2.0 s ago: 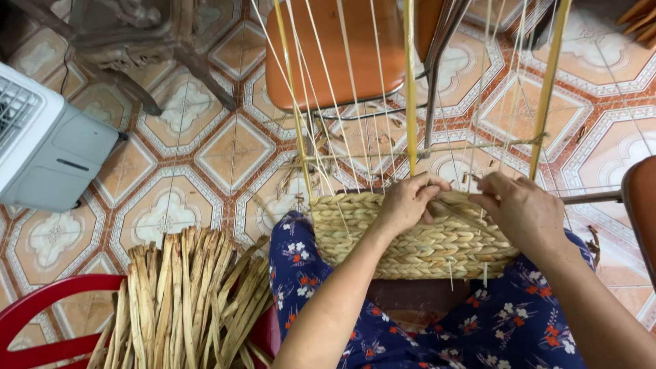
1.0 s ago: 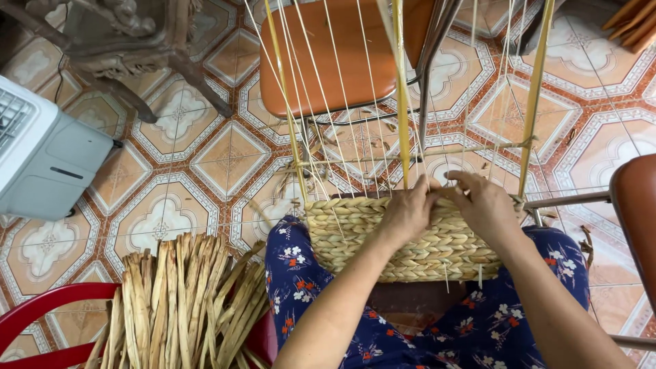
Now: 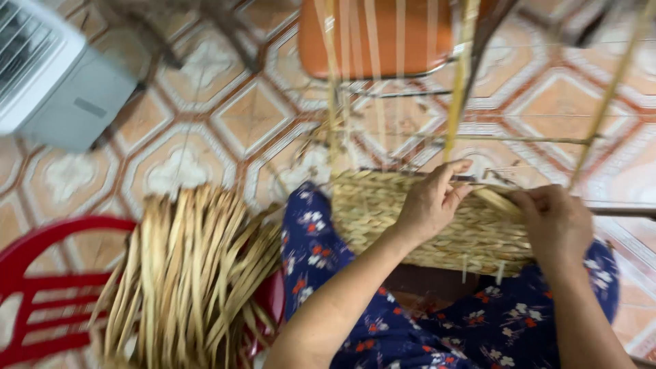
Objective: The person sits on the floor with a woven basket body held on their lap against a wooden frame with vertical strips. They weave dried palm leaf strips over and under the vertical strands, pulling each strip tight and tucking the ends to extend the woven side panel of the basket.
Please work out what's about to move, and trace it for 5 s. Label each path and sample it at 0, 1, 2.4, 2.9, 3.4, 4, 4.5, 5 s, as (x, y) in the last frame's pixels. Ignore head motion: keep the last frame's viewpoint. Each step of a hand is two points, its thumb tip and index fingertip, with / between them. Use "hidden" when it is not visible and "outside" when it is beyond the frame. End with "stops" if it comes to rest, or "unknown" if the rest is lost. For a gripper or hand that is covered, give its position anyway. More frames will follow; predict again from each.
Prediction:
woven basket panel on yellow frame: (436, 220) (436, 226) (445, 222) (451, 221) (451, 223) (453, 225) (449, 227) (444, 226)
long dried leaf strip: hidden (244, 220) hidden (655, 262) outside outside (620, 296) (560, 257)
left hand: (470, 186)/(466, 167) (236, 235)/(237, 239) (473, 198)/(472, 187) (475, 198)/(473, 193) (476, 182)/(472, 181) (495, 195)/(490, 196) (486, 181)/(485, 180) (499, 190)/(505, 187)
right hand: (517, 195)/(532, 203) (535, 214)/(537, 215) outside/(655, 211) (501, 193)/(503, 185) (493, 195)/(505, 188) (531, 190)/(531, 184) (513, 189)/(509, 185) (527, 201)/(538, 192)

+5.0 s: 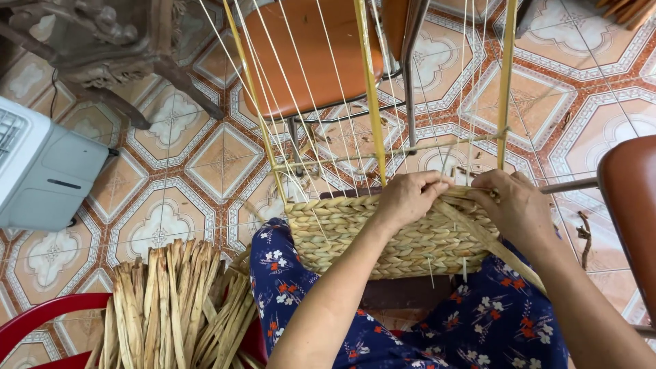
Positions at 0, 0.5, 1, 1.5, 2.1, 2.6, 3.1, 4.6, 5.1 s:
woven basket panel on yellow frame: (395, 236) (391, 232) (393, 234) (395, 238) (389, 239) (392, 240) (355, 263) (394, 236) (418, 225)
long dried leaf strip: (497, 246) (556, 307) (543, 295) (458, 212) (454, 217) (461, 220) (410, 243) stops
thin dried leaf strip: hidden hidden hidden hidden (244, 272) (218, 248) (245, 278) (608, 206) (508, 232)
left hand: (444, 190)/(450, 186) (439, 191)/(437, 177) (441, 183)/(440, 181) (316, 253)/(315, 241) (249, 271)/(244, 274) (201, 224)/(205, 234) (382, 215)/(378, 203) (443, 203)/(440, 199) (328, 247)/(328, 238)
right hand: (470, 197)/(479, 186) (479, 210)/(487, 204) (454, 223)/(466, 202) (478, 210)/(481, 187) (478, 215)/(479, 195) (482, 214)/(482, 191) (427, 226)/(429, 200) (450, 196)/(454, 183) unknown

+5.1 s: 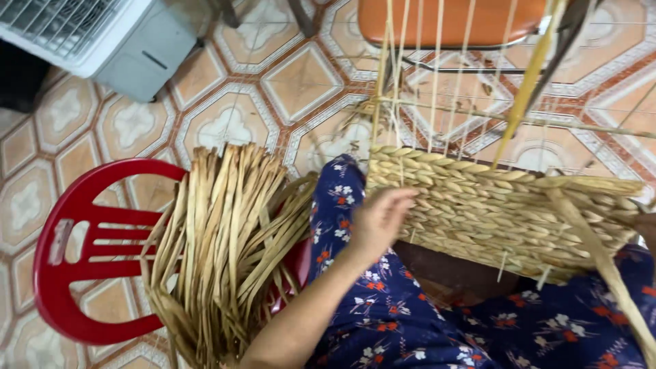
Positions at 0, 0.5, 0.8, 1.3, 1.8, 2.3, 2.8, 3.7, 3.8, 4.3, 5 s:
thin dried leaf strip: (628, 251) (516, 242) (552, 293) (421, 257) (421, 272) (417, 274) (311, 247) (351, 220) (320, 171) hidden hidden
long dried leaf strip: hidden hidden hidden hidden (290, 178) (289, 174) (263, 133) hidden hidden hidden outside
left hand: (406, 200)/(409, 191) (290, 210)/(289, 205) (291, 210)/(289, 206) (275, 191)/(272, 190) (288, 191)/(292, 184) (282, 179)/(284, 178) (265, 139)/(274, 130) (304, 215)/(303, 212) (271, 201)/(273, 200) (423, 182)/(430, 172) (578, 187)/(578, 181)

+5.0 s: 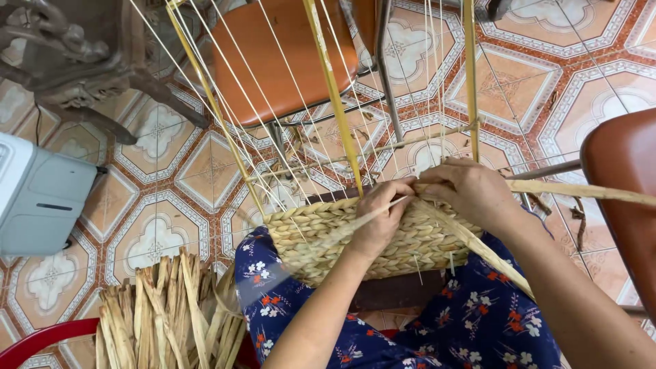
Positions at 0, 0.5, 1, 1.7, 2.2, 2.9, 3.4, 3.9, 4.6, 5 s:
long dried leaf strip: (490, 256) (438, 204) (550, 191) (534, 207) (553, 163) (517, 270) (445, 213) (469, 236) (545, 289) (479, 267)
long dried leaf strip: (574, 191) (575, 203) (593, 195) (593, 194) (602, 210) (597, 198) (556, 167) (552, 173) (545, 167) (554, 177)
left hand: (414, 196)/(410, 191) (416, 179)/(411, 177) (421, 179)/(413, 175) (426, 189)/(420, 190) (425, 194)/(428, 191) (441, 191)/(446, 184) (424, 187)/(421, 187) (417, 192)/(425, 185) (418, 189)/(425, 185) (429, 185)/(430, 188)
right hand: (427, 189)/(427, 177) (427, 201)/(443, 189) (431, 212)/(448, 200) (455, 192)/(448, 179) (521, 153)/(516, 158) (466, 193)/(482, 189) (456, 199)/(457, 191) (432, 199)/(444, 188) (459, 185)/(462, 181) (442, 199)/(439, 200)

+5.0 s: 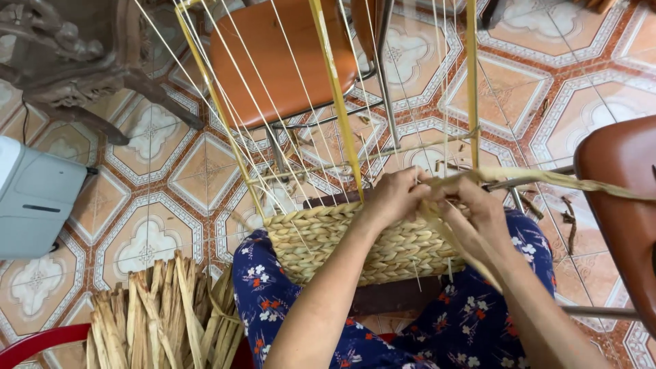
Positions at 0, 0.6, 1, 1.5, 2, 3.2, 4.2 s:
long dried leaf strip: (477, 266) (492, 264) (444, 205) (569, 204) (529, 182) (566, 162) (600, 241)
long dried leaf strip: (548, 178) (573, 207) (567, 194) (601, 197) (604, 177) (460, 212) (631, 244)
left hand: (427, 187)/(428, 189) (419, 192)/(413, 173) (437, 176)/(432, 176) (446, 195)/(436, 193) (432, 187)/(424, 185) (431, 185)/(428, 182) (443, 191)/(438, 174)
right hand: (441, 199)/(438, 200) (444, 192)/(445, 188) (443, 221)/(454, 199) (459, 189)/(461, 175) (454, 189)/(457, 179) (507, 173)/(494, 174) (486, 193)/(502, 190)

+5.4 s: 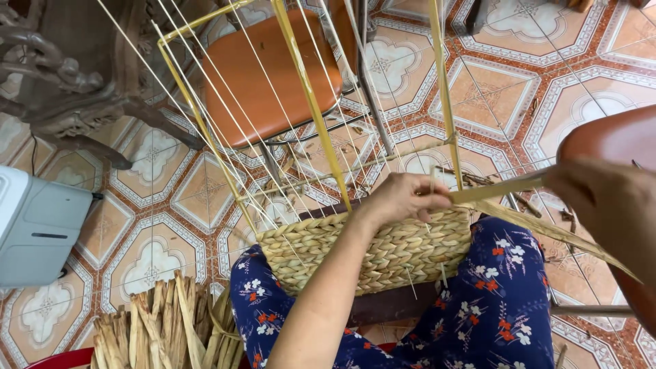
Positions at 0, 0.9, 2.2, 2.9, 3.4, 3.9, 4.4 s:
long dried leaf strip: (502, 189) (600, 274) (579, 195) (483, 193) (492, 145) (405, 156) (332, 166)
long dried leaf strip: (554, 232) (559, 151) (600, 212) (576, 215) (550, 213) (565, 219) (596, 192)
left hand: (443, 196)/(444, 196) (437, 186)/(436, 188) (460, 197)/(445, 202) (446, 184)/(443, 188) (421, 160)/(423, 150) (482, 193)/(476, 173) (453, 175)/(456, 180)
right hand: (550, 183)/(547, 179) (482, 166)/(468, 167) (474, 161)/(483, 156) (460, 162)/(447, 158) (529, 144)/(524, 143) unknown

